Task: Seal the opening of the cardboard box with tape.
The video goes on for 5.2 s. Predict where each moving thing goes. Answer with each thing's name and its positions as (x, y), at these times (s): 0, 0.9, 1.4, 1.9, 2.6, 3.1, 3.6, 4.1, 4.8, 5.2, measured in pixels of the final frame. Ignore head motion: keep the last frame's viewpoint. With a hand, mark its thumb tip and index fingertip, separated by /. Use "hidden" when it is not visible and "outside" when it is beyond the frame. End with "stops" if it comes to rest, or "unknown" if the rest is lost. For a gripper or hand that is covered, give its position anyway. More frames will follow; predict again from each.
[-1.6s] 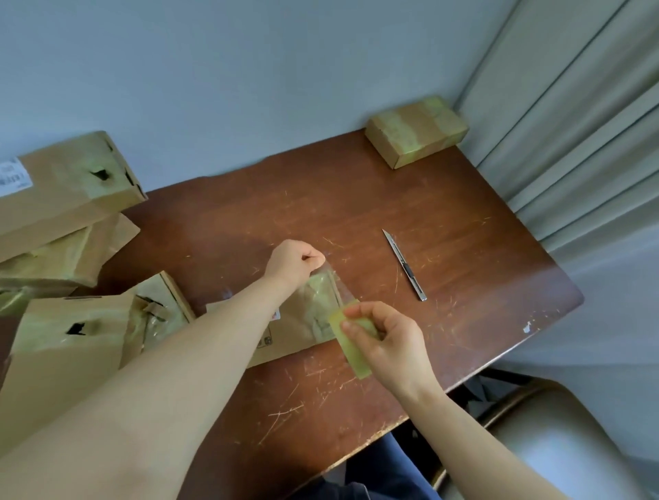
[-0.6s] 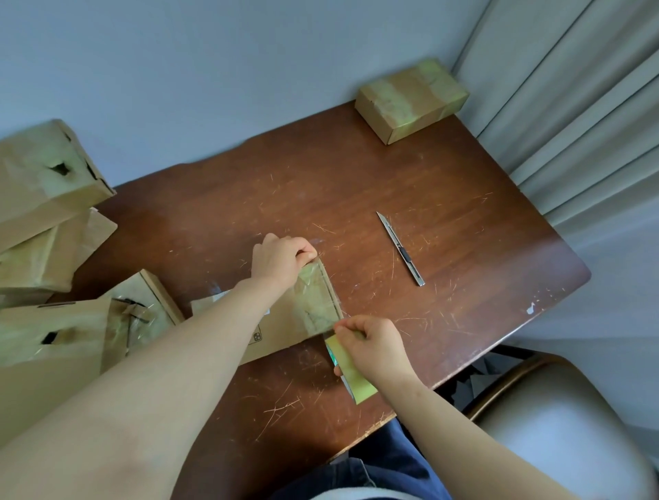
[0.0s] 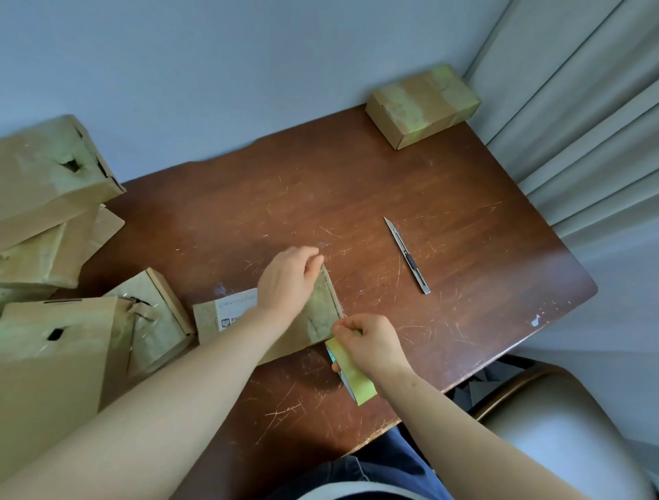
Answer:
flat cardboard box with red-and-white label: (270, 314) (269, 327) (268, 327) (268, 327) (266, 327) (257, 311) (275, 331) (263, 321) stops
roll of clear yellowish packing tape: (351, 370) (353, 372) (353, 371) (353, 369) (355, 361) (351, 342) (323, 297) (313, 294) (374, 393) (376, 390)
left hand: (318, 254)/(316, 251) (329, 256)/(304, 282) (339, 293)/(332, 263) (344, 300)/(343, 265) (315, 362)/(303, 302) (287, 283)/(289, 276) (307, 306)/(283, 248) (329, 330)/(277, 266) (309, 283)/(272, 246) (343, 288)/(319, 245)
right hand: (337, 323)/(332, 325) (338, 330)/(335, 332) (338, 324)/(333, 333) (344, 331)/(346, 320) (350, 315)/(347, 315) (353, 295)/(361, 271) (309, 273)/(319, 253) (316, 279)/(308, 250) (358, 346)/(361, 369) (361, 344)/(355, 362)

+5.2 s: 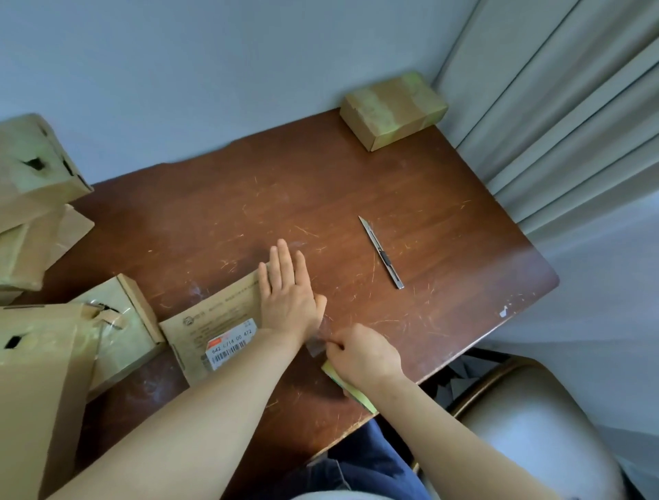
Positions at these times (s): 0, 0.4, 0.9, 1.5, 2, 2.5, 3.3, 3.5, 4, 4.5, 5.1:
flat cardboard box with red-and-white label: (237, 322) (237, 322) (245, 317) (248, 330) (246, 333) (240, 328) (249, 330) (249, 330) (251, 335) (250, 313) (254, 342)
roll of clear yellowish packing tape: (351, 383) (351, 383) (356, 385) (323, 310) (286, 288) (297, 315) (336, 373) (340, 371) (342, 374) (312, 318) (303, 315)
left hand: (319, 285)/(295, 243) (314, 287)/(300, 265) (299, 341)/(283, 265) (276, 289)/(262, 291) (283, 319)/(248, 262) (301, 337)/(249, 267) (293, 305)/(271, 254) (305, 304)/(287, 281) (304, 354)/(297, 289) (270, 292)/(267, 268) (277, 289)/(281, 273)
right hand: (336, 339)/(331, 357) (337, 338)/(332, 360) (339, 342)/(324, 348) (316, 281)/(297, 248) (269, 272)/(278, 238) (284, 302)/(274, 288) (315, 341)/(321, 354) (317, 336)/(325, 349) (315, 340)/(321, 352) (289, 295)/(283, 250) (303, 295)/(295, 264)

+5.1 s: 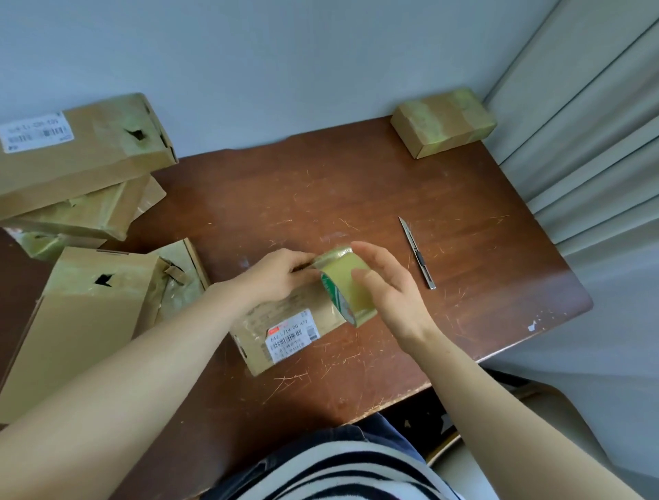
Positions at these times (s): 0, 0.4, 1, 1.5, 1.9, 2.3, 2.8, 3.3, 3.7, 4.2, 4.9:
flat cardboard box with red-and-white label: (297, 312) (288, 294) (293, 295) (292, 296) (295, 300) (304, 290) (302, 290) (304, 296) (306, 291) stops
roll of clear yellowish packing tape: (349, 290) (323, 263) (379, 383) (375, 372) (380, 371) (371, 307) (335, 272) (385, 388) (382, 382) (380, 374) (378, 367)
left hand: (323, 268)/(326, 257) (332, 335)/(291, 257) (328, 328)/(291, 257) (367, 284)/(327, 248) (345, 319)/(346, 271) (324, 285)/(330, 250) (335, 333)/(301, 253) (331, 332)/(305, 253) (364, 274)/(326, 232) (381, 290)/(353, 246) (373, 337)/(374, 336)
right hand: (351, 272)/(347, 244) (311, 247)/(309, 227) (359, 341)/(340, 340) (357, 333)/(344, 336) (356, 337)/(357, 311) (356, 279)/(357, 234) (311, 241)/(331, 218) (368, 343)/(364, 362) (363, 335)/(351, 326) (376, 347)/(380, 311) (407, 278)/(402, 273)

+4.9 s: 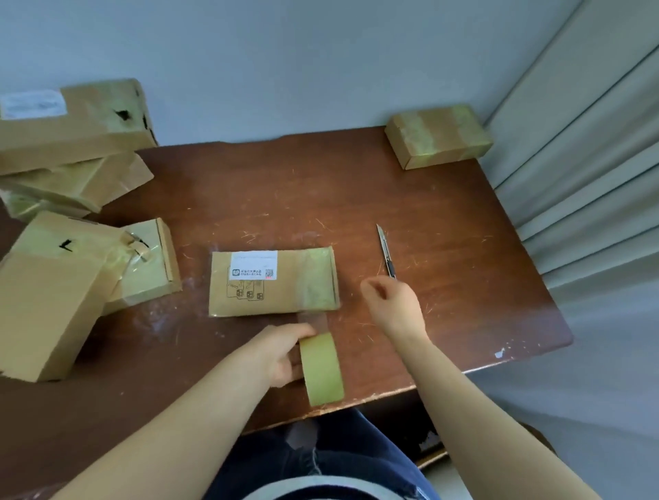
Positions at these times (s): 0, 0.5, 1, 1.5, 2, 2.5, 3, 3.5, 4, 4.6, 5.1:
roll of clear yellowish packing tape: (321, 369) (312, 376) (313, 377) (311, 374) (306, 379) (301, 398) (279, 377) (304, 327) (332, 277) (339, 272) (335, 282)
silver utility knife: (387, 258) (388, 259) (335, 319) (333, 323) (383, 271) (391, 274) stops
left hand: (322, 338)/(323, 337) (313, 330)/(316, 343) (310, 331)/(311, 339) (305, 337)/(310, 339) (308, 338)/(301, 347) (302, 351)/(296, 356) (279, 330)/(281, 330) (302, 281)/(295, 282) (315, 225)/(316, 230) (321, 223)/(323, 228) (318, 230)/(320, 229)
right hand: (365, 282)/(364, 278) (384, 263)/(380, 263) (343, 305)/(349, 313) (356, 302)/(349, 314) (391, 271)/(378, 264) (301, 317)/(282, 294) (308, 324)/(279, 292) (305, 270)/(303, 272) (330, 224)/(326, 231) (339, 230)/(334, 217) (335, 228)/(335, 232)

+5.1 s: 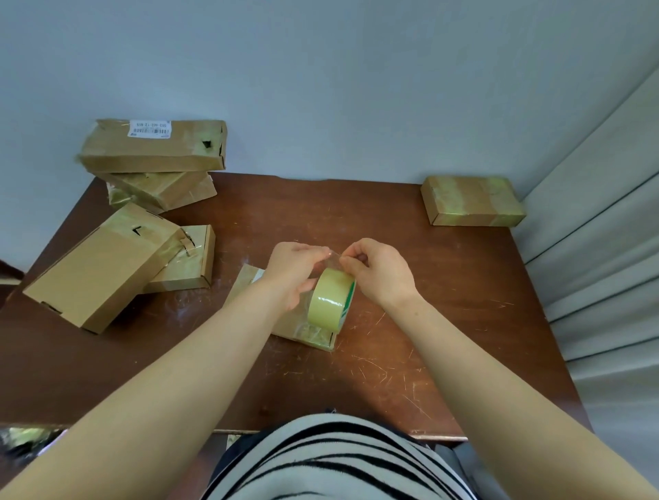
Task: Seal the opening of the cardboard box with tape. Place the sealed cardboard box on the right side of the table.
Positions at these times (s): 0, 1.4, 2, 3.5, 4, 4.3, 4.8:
flat cardboard box with red-and-white label: (285, 307) (285, 307) (285, 307) (318, 253) (367, 240) (403, 235) (460, 205)
roll of clear yellowish packing tape: (332, 301) (357, 290) (429, 264) (435, 271) stops
left hand: (328, 254)/(331, 254) (342, 249)/(346, 258) (306, 259)/(299, 234) (260, 192)/(283, 218) (317, 226)/(312, 222) (361, 223)/(360, 211) (453, 206)/(448, 187)
right hand: (343, 255)/(342, 258) (349, 267)/(370, 253) (421, 276)/(417, 256) (374, 240)/(386, 246) (414, 247)/(433, 237) (462, 235)/(473, 226) (540, 199)/(537, 187)

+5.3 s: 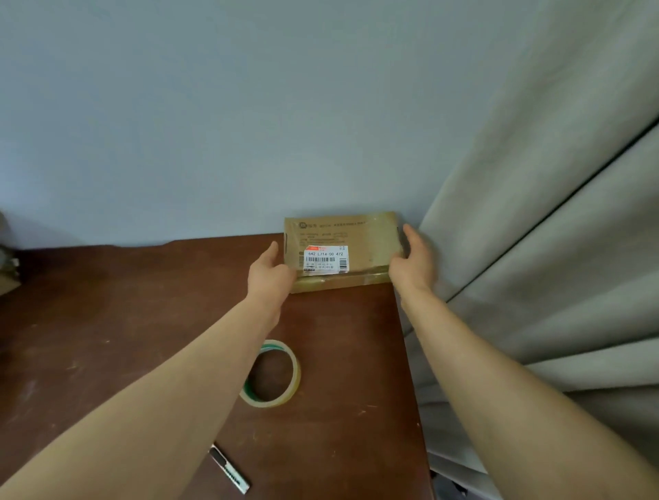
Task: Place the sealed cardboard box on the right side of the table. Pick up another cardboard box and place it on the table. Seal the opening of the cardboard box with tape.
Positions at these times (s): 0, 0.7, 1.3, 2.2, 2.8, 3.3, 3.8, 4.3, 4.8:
flat cardboard box with red-and-white label: (342, 245) (368, 232) stops
plain cardboard box with a hole: outside outside outside outside (4, 479) outside outside outside outside
left hand: (293, 278)/(273, 246) (127, 309)/(115, 279) outside outside outside (6, 499)/(13, 438) (27, 456)/(45, 446) (33, 444)/(46, 440) (51, 446)/(38, 387)
right hand: (399, 255)/(406, 225) (203, 294)/(192, 271) outside outside (72, 460)/(75, 446) (51, 466)/(56, 448) (59, 455)/(67, 446) (57, 456)/(65, 451) (57, 455)/(63, 452)

